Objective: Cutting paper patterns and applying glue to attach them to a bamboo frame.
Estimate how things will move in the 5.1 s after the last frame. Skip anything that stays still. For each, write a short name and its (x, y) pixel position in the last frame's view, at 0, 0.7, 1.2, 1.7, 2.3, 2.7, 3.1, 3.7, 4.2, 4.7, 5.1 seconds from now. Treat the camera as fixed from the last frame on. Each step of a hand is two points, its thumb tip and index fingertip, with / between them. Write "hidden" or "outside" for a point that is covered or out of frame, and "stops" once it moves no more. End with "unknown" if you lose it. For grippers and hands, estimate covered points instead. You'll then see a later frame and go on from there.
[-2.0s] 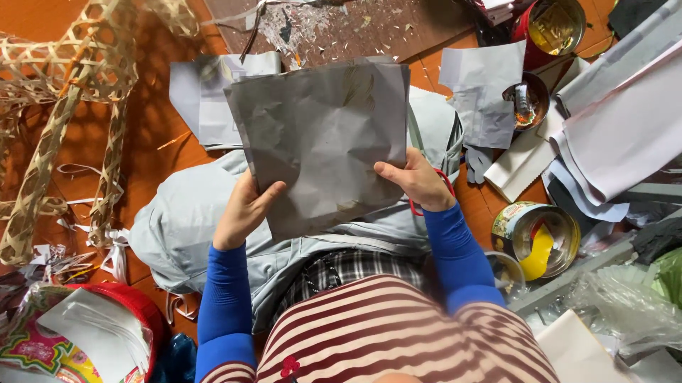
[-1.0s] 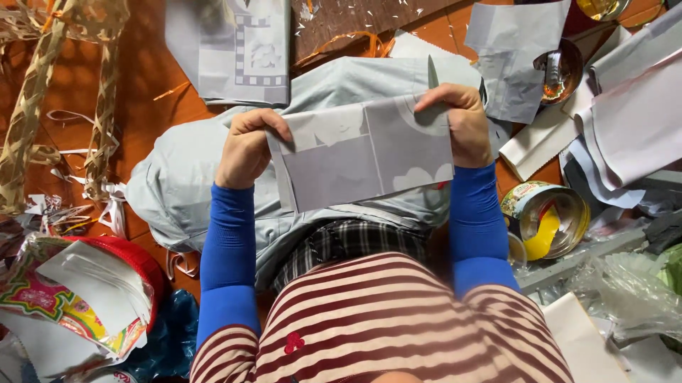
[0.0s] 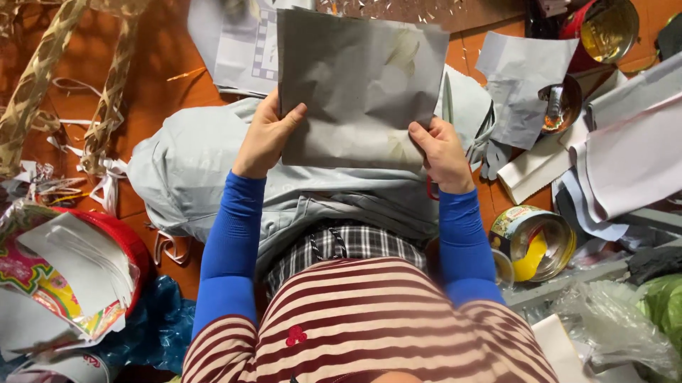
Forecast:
grey paper sheets with leaf print: (360, 90) (363, 106) (352, 101) (370, 160) (368, 183) (357, 174) (314, 90) (333, 83) (347, 108) (334, 127) (306, 143)
red-handled scissors: (433, 187) (433, 187) (433, 187) (433, 187) (433, 187) (433, 187) (450, 132) (465, 138) (470, 172) stops
left hand: (303, 107)/(306, 84) (251, 100)/(288, 86) (293, 126)/(288, 89) (283, 150)/(296, 139) (279, 191)/(304, 161) (328, 181)/(329, 172) (305, 118)/(309, 106) (319, 127)/(319, 117) (333, 143)/(338, 133) (323, 136)/(327, 113) (292, 121)/(299, 107)
right hand: (413, 126)/(407, 127) (409, 110)/(405, 102) (407, 110)/(404, 100) (429, 131)/(423, 117) (437, 138)/(425, 141) (439, 136)/(421, 140) (441, 155)/(457, 121) (460, 157)/(473, 128) (395, 163)/(403, 118) (356, 151)/(352, 147) (342, 170)/(334, 154)

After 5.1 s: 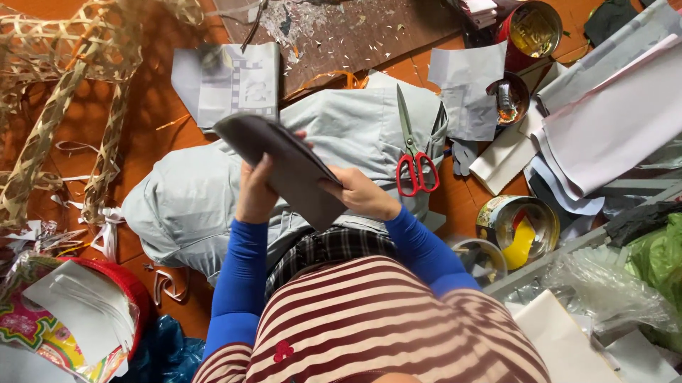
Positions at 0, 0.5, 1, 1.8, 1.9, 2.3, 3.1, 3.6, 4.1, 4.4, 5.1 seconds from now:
grey paper sheets with leaf print: (286, 165) (272, 161) (307, 119) (274, 105) (272, 101) (283, 104) (342, 137) (330, 127) (377, 147) (400, 151) (291, 118)
red-handled scissors: (412, 149) (412, 149) (412, 149) (428, 136) (435, 135) (422, 154) (379, 193) (380, 202) (380, 209) (392, 199) (386, 178)
left hand: (270, 148)/(275, 136) (248, 140)/(254, 134) (311, 165)/(316, 166) (296, 152)/(299, 152) (296, 153)/(298, 151) (299, 152)/(300, 158) (311, 182)/(313, 180) (343, 178)/(347, 176) (351, 167)/(357, 164) (378, 169)/(381, 175) (298, 148)/(304, 142)
right hand: (320, 183)/(312, 171) (315, 184)/(306, 170) (341, 165)/(338, 171) (416, 172)/(426, 145) (419, 169)/(434, 140) (400, 182)/(400, 168) (378, 201)/(374, 192) (366, 180)/(353, 177) (371, 188)/(358, 182) (379, 190)/(370, 189) (387, 189)/(393, 168)

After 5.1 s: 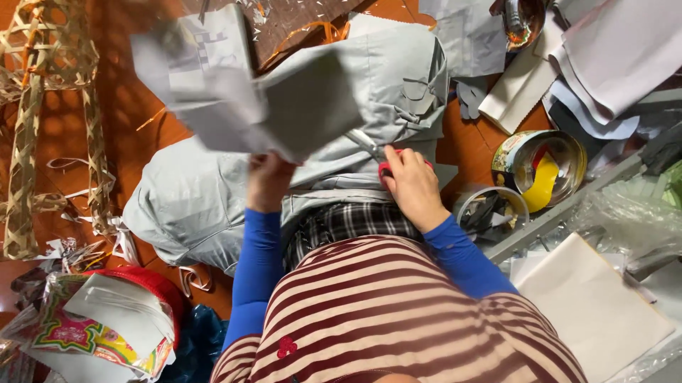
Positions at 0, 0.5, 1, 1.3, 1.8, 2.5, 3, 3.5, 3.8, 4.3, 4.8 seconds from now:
grey paper sheets with leaf print: (266, 112) (235, 126) (271, 143) (306, 158) (475, 0) (450, 22) stops
red-handled scissors: (382, 160) (316, 148) stops
left hand: (278, 150)/(284, 141) (247, 166)/(243, 142) (280, 167)/(281, 158) (296, 168)/(298, 157) (327, 206)/(334, 198) (206, 208)/(211, 206) (150, 328)/(147, 330) (191, 324)/(194, 321) (202, 312)/(205, 310) (202, 319)/(195, 325) unknown
right hand: (382, 176)/(386, 151) (407, 88)/(416, 64) (440, 101)/(443, 84) (370, 142)/(354, 131) (475, 33)/(469, 38) (362, 60)/(361, 46) (341, 57)/(336, 52) (321, 29)/(315, 24) (311, 36)/(307, 33) (310, 36)/(304, 34) (321, 23)/(317, 19)

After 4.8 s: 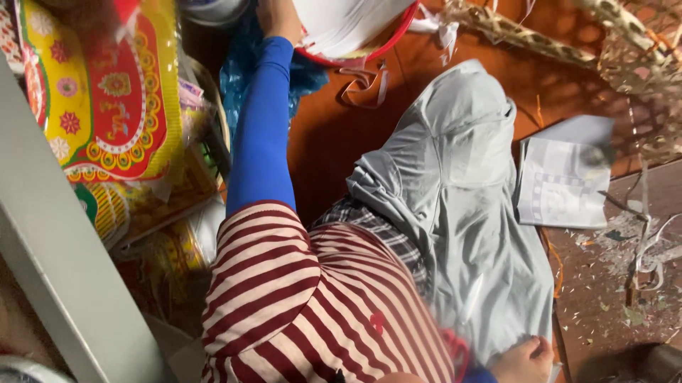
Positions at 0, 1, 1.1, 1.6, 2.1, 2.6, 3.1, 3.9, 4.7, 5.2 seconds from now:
grey paper sheets with checkered print: hidden hidden hidden outside outside outside outside (522, 219) (526, 196) (502, 214)
stack of white and colorful paper cutouts: (346, 23) (354, 8) (356, 12) (365, 12) (370, 13) outside stops
right hand: (534, 340)/(537, 336) (535, 337)/(541, 335) (535, 337)/(541, 335) (538, 339)/(545, 336) (539, 335)/(542, 333) (539, 331)/(544, 328) (537, 325)/(542, 322) (511, 249)/(563, 260) (484, 254)/(535, 257) (473, 263)/(476, 261)

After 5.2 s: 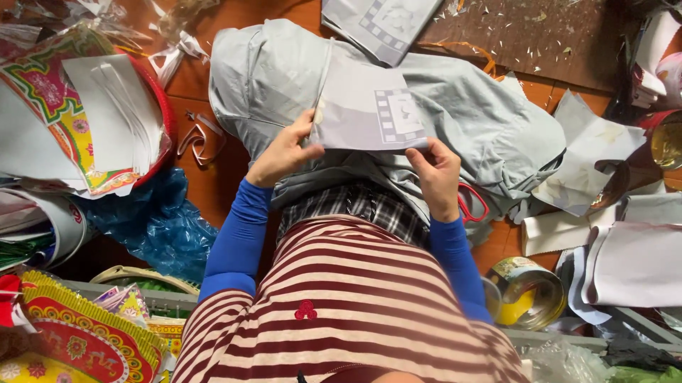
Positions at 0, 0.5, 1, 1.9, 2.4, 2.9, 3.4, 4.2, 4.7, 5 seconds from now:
red-handled scissors: (469, 199) (448, 191) (448, 200) (450, 213) (443, 213) (435, 224) (422, 222) (441, 222) (516, 238) (485, 263)
grey paper sheets with checkered print: (365, 104) (374, 102) (381, 96) (373, 111) (379, 129) (385, 127) (390, 149) (383, 165) (371, 155) (348, 162)
left hand: (322, 139)/(330, 118) (337, 102)/(340, 93) (331, 38)/(339, 28) (335, 56)/(337, 44) (355, 86)/(357, 75) (360, 105)/(366, 94) (372, 130)/(382, 120) (392, 154)/(390, 150) (367, 140)/(369, 136) (357, 140)/(356, 136)
right hand: (407, 152)/(407, 147) (456, 197)/(466, 188) (453, 218)/(464, 190) (467, 251)/(430, 214) (463, 253)/(424, 217) (430, 244)/(423, 226) (414, 247)/(406, 230) (437, 247)/(408, 225) (532, 221)/(517, 222) (469, 271)/(475, 275)

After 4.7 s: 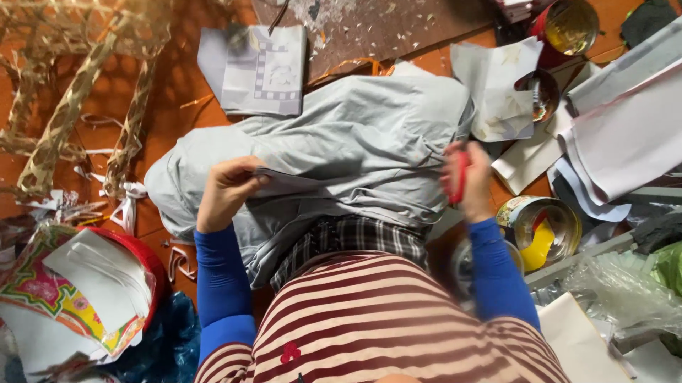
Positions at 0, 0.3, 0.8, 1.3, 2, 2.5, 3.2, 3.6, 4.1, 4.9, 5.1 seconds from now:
red-handled scissors: (459, 170) (489, 202) hidden hidden hidden hidden hidden hidden (481, 149) stops
grey paper sheets with checkered print: (296, 186) (281, 203) (302, 144) (289, 73) (437, 9) (430, 20) stops
thin white and red paper strips: (279, 15) (279, 15) (279, 15) (279, 15) (279, 15) outside outside (327, 105) (302, 128) (306, 123) (320, 124)
left hand: (270, 180)/(269, 177) (259, 186)/(257, 183) (255, 113)/(262, 113) (218, 68)/(222, 60) (242, 72)/(247, 71) (247, 68)/(252, 67) (261, 58)/(249, 36) (316, 129)/(302, 87) (254, 111)/(275, 117) (302, 166)/(302, 163) (299, 160)/(295, 157)
right hand: (459, 149)/(450, 157) (479, 219)/(488, 219) (420, 108)/(416, 84) (346, 85)/(339, 77) outside outside (413, 12)/(414, 15) (313, 129)/(307, 116) (291, 156)/(285, 111) (295, 150)/(284, 137) (299, 152)/(287, 139)

